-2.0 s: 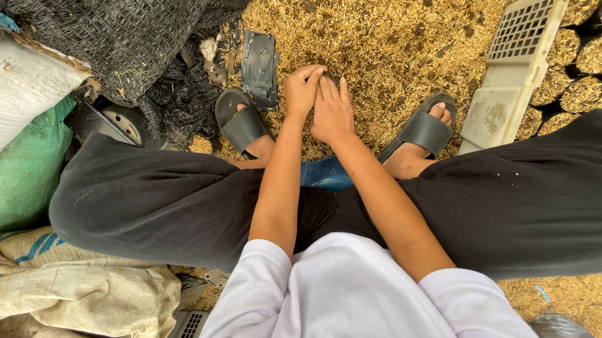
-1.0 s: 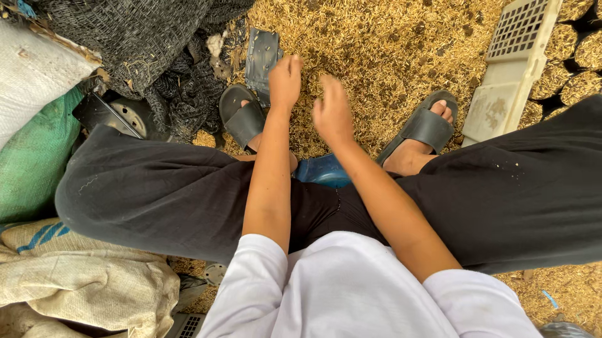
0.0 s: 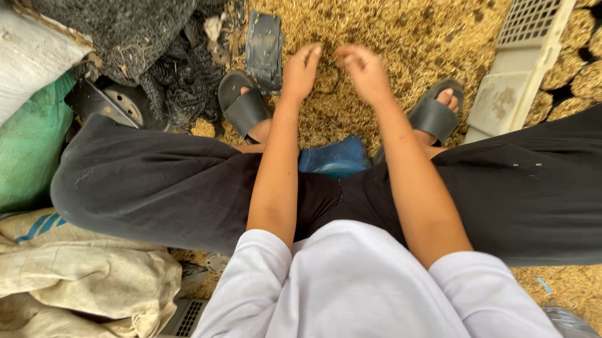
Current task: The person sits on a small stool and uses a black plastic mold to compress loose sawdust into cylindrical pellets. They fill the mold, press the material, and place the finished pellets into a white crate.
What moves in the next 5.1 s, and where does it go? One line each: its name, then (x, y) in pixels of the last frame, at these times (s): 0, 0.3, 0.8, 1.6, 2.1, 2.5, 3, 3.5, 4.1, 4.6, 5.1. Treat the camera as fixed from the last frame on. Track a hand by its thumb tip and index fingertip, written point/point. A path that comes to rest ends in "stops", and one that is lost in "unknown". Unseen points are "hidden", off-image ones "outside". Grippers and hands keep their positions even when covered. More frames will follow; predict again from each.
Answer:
small black plastic mold filled with sawdust: (327, 64) (325, 78) (327, 76) (332, 72) (319, 72) (317, 72) (320, 71) (313, 78) stops
left hand: (321, 46)/(320, 38) (330, 68)/(327, 52) (332, 64)/(328, 59) (328, 59)/(327, 55) (315, 64)/(315, 60) (311, 65)/(309, 60) (313, 61)/(310, 61) (305, 78)/(289, 63) (312, 93)/(299, 78) stops
right hand: (343, 68)/(336, 60) (342, 121)/(339, 90) (372, 105)/(366, 93) (327, 73)/(330, 63) (323, 67)/(324, 56) (321, 65)/(322, 51) (327, 75)/(325, 62) (320, 75)/(327, 74) stops

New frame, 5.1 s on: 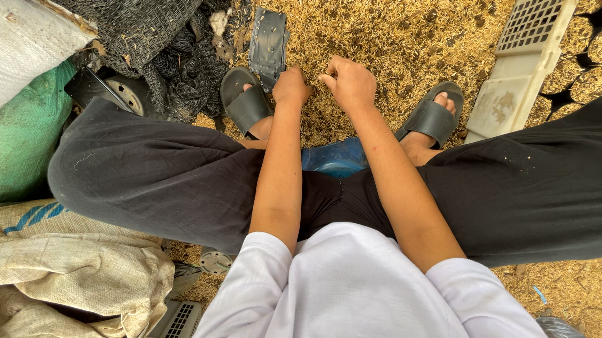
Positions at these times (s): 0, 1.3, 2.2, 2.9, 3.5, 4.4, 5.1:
left hand: (313, 91)/(301, 80) (313, 93)/(303, 80) (305, 79)/(300, 75) (327, 37)/(323, 35) (318, 28)/(317, 28) (303, 43)/(300, 32) (279, 59)/(278, 51)
right hand: (319, 78)/(332, 77) (317, 74)/(317, 70) (318, 74)/(321, 69) (252, 114)/(252, 94) (307, 60)/(325, 38) (341, 88)/(346, 67) (401, 101)/(405, 99)

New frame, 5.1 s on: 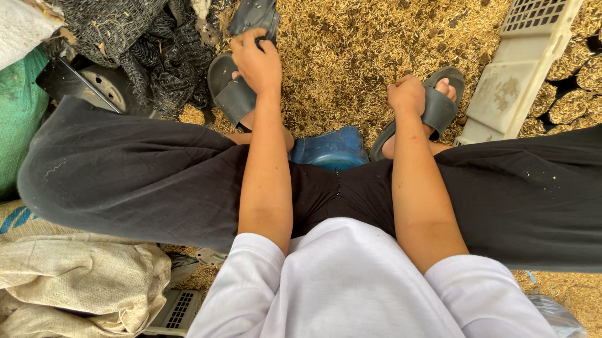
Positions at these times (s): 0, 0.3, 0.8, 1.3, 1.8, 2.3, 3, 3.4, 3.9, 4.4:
stack of flat black plastic bags: (254, 21) (255, 21) (254, 30) (256, 29) (257, 33) (261, 40) (261, 39) (261, 39) (255, 25) (236, 22)
left hand: (264, 41)/(262, 33) (257, 46)/(255, 37) (251, 53)/(251, 44) (259, 47)/(259, 37) (256, 46)/(256, 36) (246, 49)/(246, 32) (248, 43)/(252, 33) (251, 39)/(253, 30) (257, 34)/(258, 24) (215, 20)/(221, 8)
right hand: (392, 87)/(396, 85) (402, 52)/(417, 41) (401, 18)/(407, 10) (377, 58)/(376, 53) (373, 58)/(372, 54) (371, 59)/(370, 57) (374, 66)/(374, 63) (382, 68)/(384, 57) (418, 56)/(431, 28) outside

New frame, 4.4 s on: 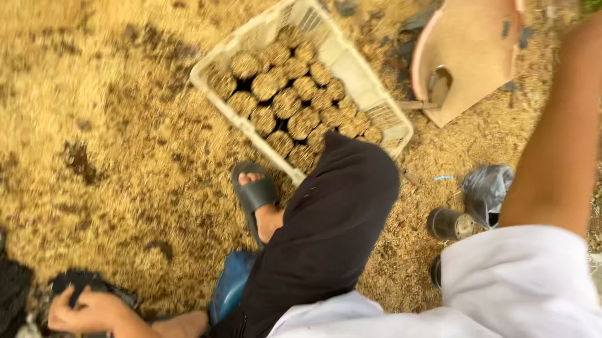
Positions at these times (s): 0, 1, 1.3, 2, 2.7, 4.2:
left hand: (78, 298)/(73, 286) outside outside (310, 254)/(321, 251) (177, 255)/(183, 228) (207, 257)/(204, 254)
right hand: (541, 15)/outside (189, 152)/(185, 140) (169, 206)/(165, 187) outside (194, 163)/(184, 153) (126, 225)/(135, 196)

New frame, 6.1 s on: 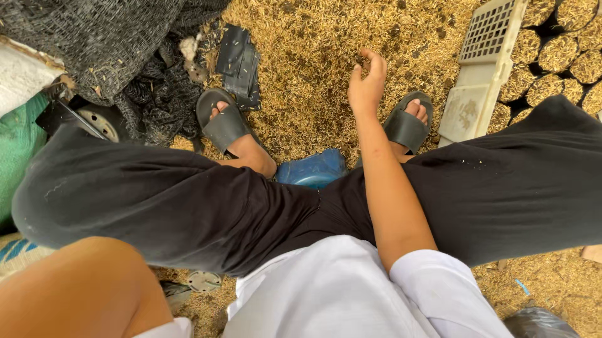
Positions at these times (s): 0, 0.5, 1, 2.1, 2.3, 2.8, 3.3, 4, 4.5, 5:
small black plastic mold filled with sawdust: hidden hidden hidden (298, 96) (301, 94) (305, 97) (314, 96) (309, 89) stops
right hand: (357, 66)/(362, 52) (314, 114)/(315, 113) (341, 109)/(337, 102) (318, 114)/(304, 88) (323, 113)/(304, 87) (323, 111)/(304, 93) (316, 86)/(306, 73) (317, 100)/(315, 101) (312, 104)/(326, 79) (306, 124)/(305, 86)

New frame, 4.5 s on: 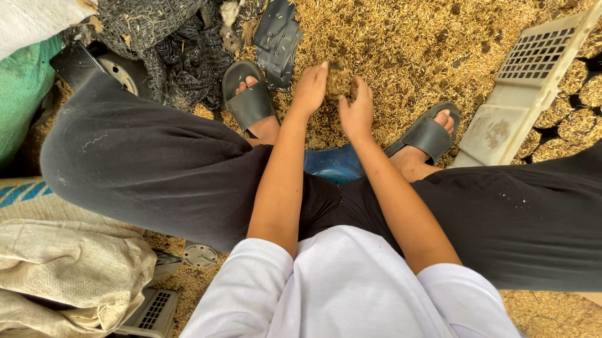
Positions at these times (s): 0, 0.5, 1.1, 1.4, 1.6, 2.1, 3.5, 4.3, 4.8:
small black plastic mold filled with sawdust: (339, 82) (336, 83) (335, 82) (336, 82) (335, 84) (342, 86) (349, 89) (343, 87) (355, 95)
left hand: (326, 62)/(328, 65) (334, 70)/(334, 65) (323, 61)/(327, 62) (329, 77)/(318, 85) (331, 79)/(323, 83) (332, 62)/(334, 65) (345, 73)/(343, 69) (334, 73)/(332, 71) (349, 85)/(345, 70)
right hand: (337, 96)/(356, 73) (328, 115)/(336, 77) (331, 117)/(332, 84) (334, 117)/(333, 82) (334, 115)/(333, 82) (339, 99)/(356, 85) (374, 118)/(389, 107) (351, 86)/(351, 92) (377, 102)/(380, 80)

